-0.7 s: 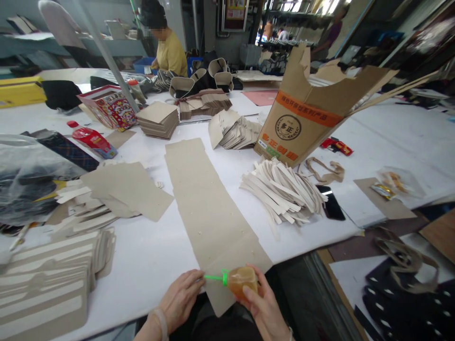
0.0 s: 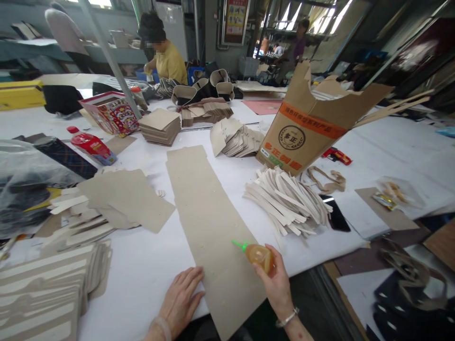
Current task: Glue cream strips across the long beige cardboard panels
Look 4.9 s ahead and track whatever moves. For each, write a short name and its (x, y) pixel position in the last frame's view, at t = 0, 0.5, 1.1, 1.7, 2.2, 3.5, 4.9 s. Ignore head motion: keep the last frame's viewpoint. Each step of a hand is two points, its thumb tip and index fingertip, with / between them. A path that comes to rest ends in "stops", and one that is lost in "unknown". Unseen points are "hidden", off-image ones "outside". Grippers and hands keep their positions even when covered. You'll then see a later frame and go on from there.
amber glue bottle with green nozzle: (259, 257) (235, 265) (247, 228) (220, 235) (235, 205) (224, 187) (214, 174)
left hand: (201, 294)/(205, 275) (196, 288)/(199, 271) (189, 264)/(193, 250) (185, 262)/(191, 249) (182, 234)/(184, 224) (174, 210)/(178, 205) (166, 194)/(175, 189)
right hand: (257, 263)/(266, 247) (242, 268)/(245, 254) (244, 231)/(255, 221) (222, 239)/(229, 227) (231, 207)/(242, 198) (221, 188)/(231, 182) (210, 174)/(220, 169)

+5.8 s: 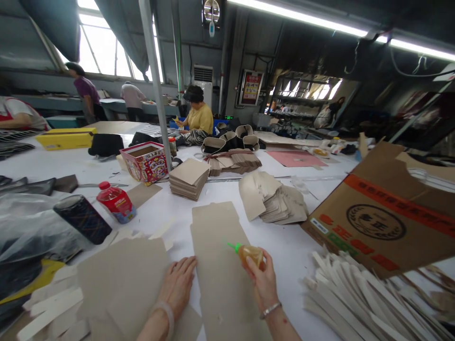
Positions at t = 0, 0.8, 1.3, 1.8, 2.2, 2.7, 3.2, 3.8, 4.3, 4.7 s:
amber glue bottle with green nozzle: (251, 256) (232, 247) (231, 239) (248, 223) (247, 221) (239, 224) (218, 227) (241, 209) (229, 210) (218, 211)
left hand: (189, 276)/(198, 263) (190, 262)/(197, 252) (192, 253)/(191, 243) (193, 250)/(191, 239) stops
right hand: (250, 258)/(259, 250) (229, 248)/(239, 239) (233, 238)/(238, 235) (246, 221)/(255, 220) (245, 219)/(254, 218) (235, 223)/(244, 219) (218, 224)/(224, 221) (237, 207)/(247, 206) unknown

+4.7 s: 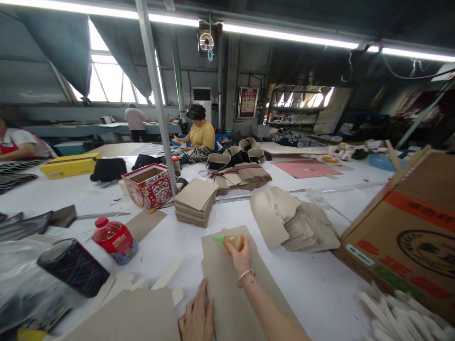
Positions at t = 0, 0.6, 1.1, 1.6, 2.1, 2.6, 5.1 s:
amber glue bottle with green nozzle: (233, 243) (271, 258) (323, 273) (313, 276) stops
loose bunch of beige cardboard sheets: (128, 317) (128, 317) (128, 317) (128, 317) (128, 317) (128, 317) outside
left hand: (208, 303)/(204, 283) (208, 302)/(204, 283) (207, 301)/(202, 284) (207, 301)/(203, 284) (207, 302)/(203, 284) (209, 303)/(206, 283) outside
right hand: (228, 244)/(237, 236) (280, 251)/(270, 254) (328, 284)/(318, 273) (321, 297)/(325, 289) (262, 257)/(262, 258) (265, 260)/(263, 260) unknown

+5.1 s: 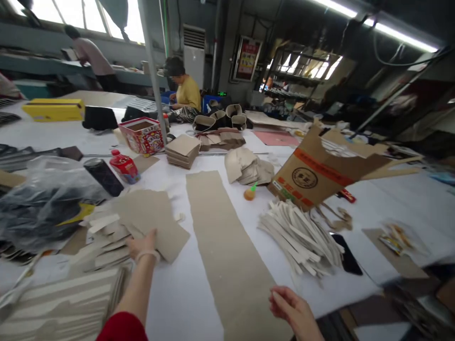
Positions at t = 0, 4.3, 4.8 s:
loose bunch of beige cardboard sheets: (149, 220) (160, 226) (160, 226)
handful of cream strips: hidden (311, 215) (333, 196)
right hand: (275, 291)/(271, 292) (316, 222)/(311, 213) (334, 202)/(330, 200)

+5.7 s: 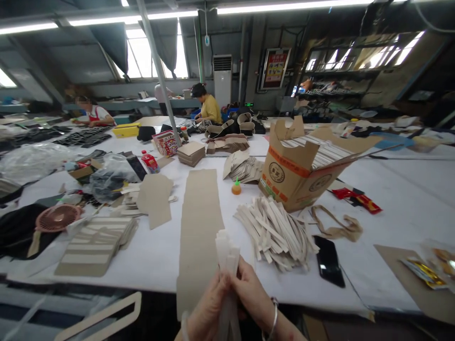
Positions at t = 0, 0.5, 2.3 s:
handful of cream strips: (228, 279) (203, 287) (157, 307)
left hand: (226, 273)/(239, 271) (213, 311)/(211, 324) (172, 302)/(171, 312)
right hand: (224, 275)/(221, 261) (202, 295)/(206, 280) (219, 276)/(225, 282)

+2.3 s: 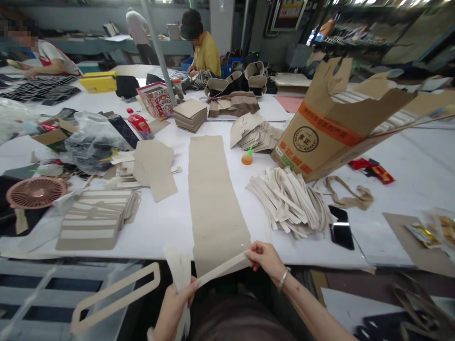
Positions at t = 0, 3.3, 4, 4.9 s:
handful of cream strips: (182, 284) (184, 248) (184, 247) (190, 243)
single cream strip: (222, 268) (221, 242) (221, 242) (215, 245)
left hand: (198, 280)/(196, 285) (195, 247)/(190, 252) stops
right hand: (245, 252)/(250, 257) (246, 233)/(248, 236) (245, 233)/(248, 237) (229, 236)/(240, 229)

